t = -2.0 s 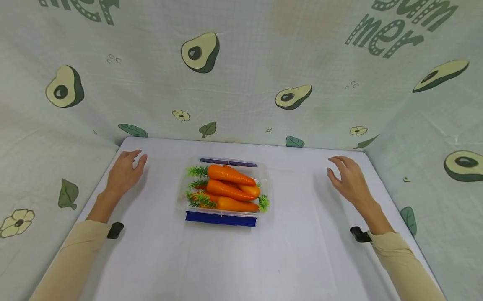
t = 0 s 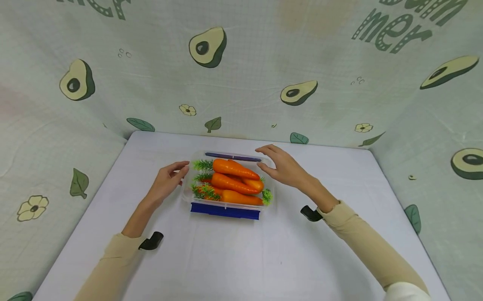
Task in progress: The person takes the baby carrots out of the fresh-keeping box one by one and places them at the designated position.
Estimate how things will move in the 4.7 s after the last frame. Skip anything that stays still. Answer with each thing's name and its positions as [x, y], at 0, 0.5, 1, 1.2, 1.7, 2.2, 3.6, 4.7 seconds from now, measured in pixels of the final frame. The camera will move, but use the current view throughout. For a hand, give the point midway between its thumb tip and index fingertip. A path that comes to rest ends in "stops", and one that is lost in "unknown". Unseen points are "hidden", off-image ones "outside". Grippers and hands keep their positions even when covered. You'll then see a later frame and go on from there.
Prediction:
orange toy carrot with green leaves: [233, 169] [233, 169] [232, 167] [233, 167] [243, 161] [256, 153] [301, 165] [301, 174]
right hand: [258, 160] [240, 169] [236, 171] [239, 170] [251, 166] [264, 160] [310, 175] [309, 181]

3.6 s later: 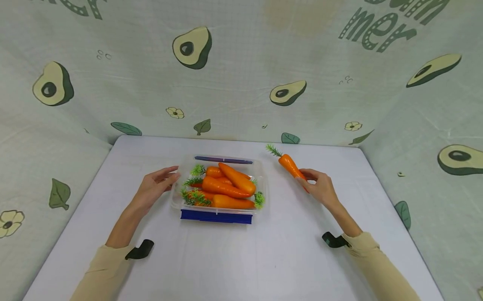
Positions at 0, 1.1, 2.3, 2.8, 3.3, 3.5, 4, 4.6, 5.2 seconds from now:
orange toy carrot with green leaves: [291, 166] [291, 177] stops
orange toy carrot with green leaves: [238, 179] [238, 179] [238, 179] [238, 179] [238, 179] [238, 179] [235, 176] [241, 168] [259, 156]
right hand: [302, 176] [301, 181] [274, 164] [254, 164] [238, 170] [234, 173] [232, 177] [239, 165] [257, 154]

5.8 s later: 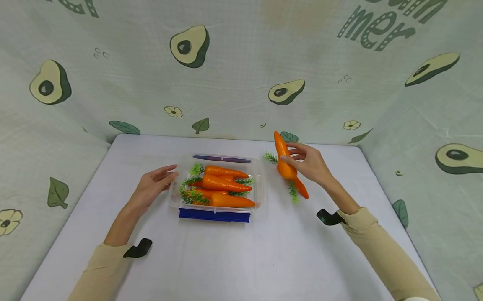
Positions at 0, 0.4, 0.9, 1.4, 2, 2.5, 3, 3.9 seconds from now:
orange toy carrot with green leaves: [284, 156] [297, 159] [309, 170] [309, 177] [308, 180] stops
right hand: [285, 152] [300, 157] [313, 167] [313, 174] [314, 175] [311, 168] [297, 161] [256, 160]

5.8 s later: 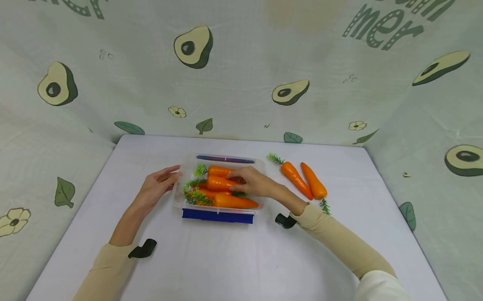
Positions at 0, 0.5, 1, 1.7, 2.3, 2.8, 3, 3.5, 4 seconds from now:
orange toy carrot with green leaves: [225, 184] [228, 175] [242, 165] [276, 159] [301, 162] [319, 168] [326, 172] [330, 180] [330, 182]
right hand: [228, 186] [233, 178] [246, 168] [280, 162] [306, 165] [325, 169] [331, 172] [336, 182] [335, 184]

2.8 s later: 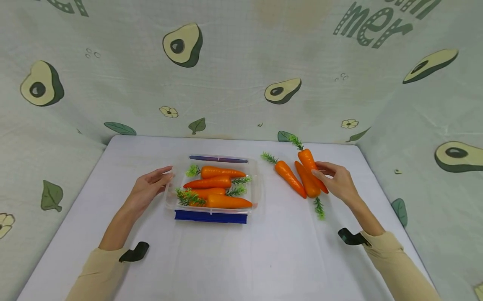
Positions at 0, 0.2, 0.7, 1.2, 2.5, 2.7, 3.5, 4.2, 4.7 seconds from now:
orange toy carrot with green leaves: [311, 167] [318, 170] [322, 178] [322, 180] [316, 183] stops
right hand: [318, 168] [324, 171] [329, 180] [328, 182] [311, 164] [303, 161] [261, 165] [233, 181] [225, 192]

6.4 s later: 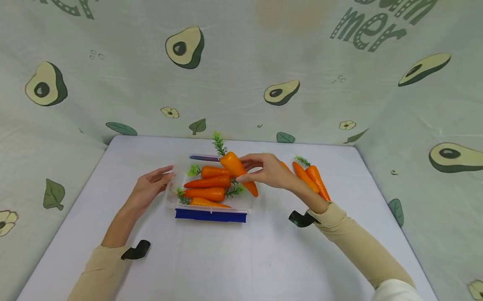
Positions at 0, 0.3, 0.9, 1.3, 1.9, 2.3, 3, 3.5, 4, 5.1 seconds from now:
orange toy carrot with green leaves: [239, 171] [250, 167] [272, 172] [279, 182] [278, 189] [278, 190] [270, 190] stops
right hand: [238, 173] [250, 168] [275, 172] [282, 181] [283, 189] [282, 191] [278, 180] [264, 168] [241, 168] [219, 182]

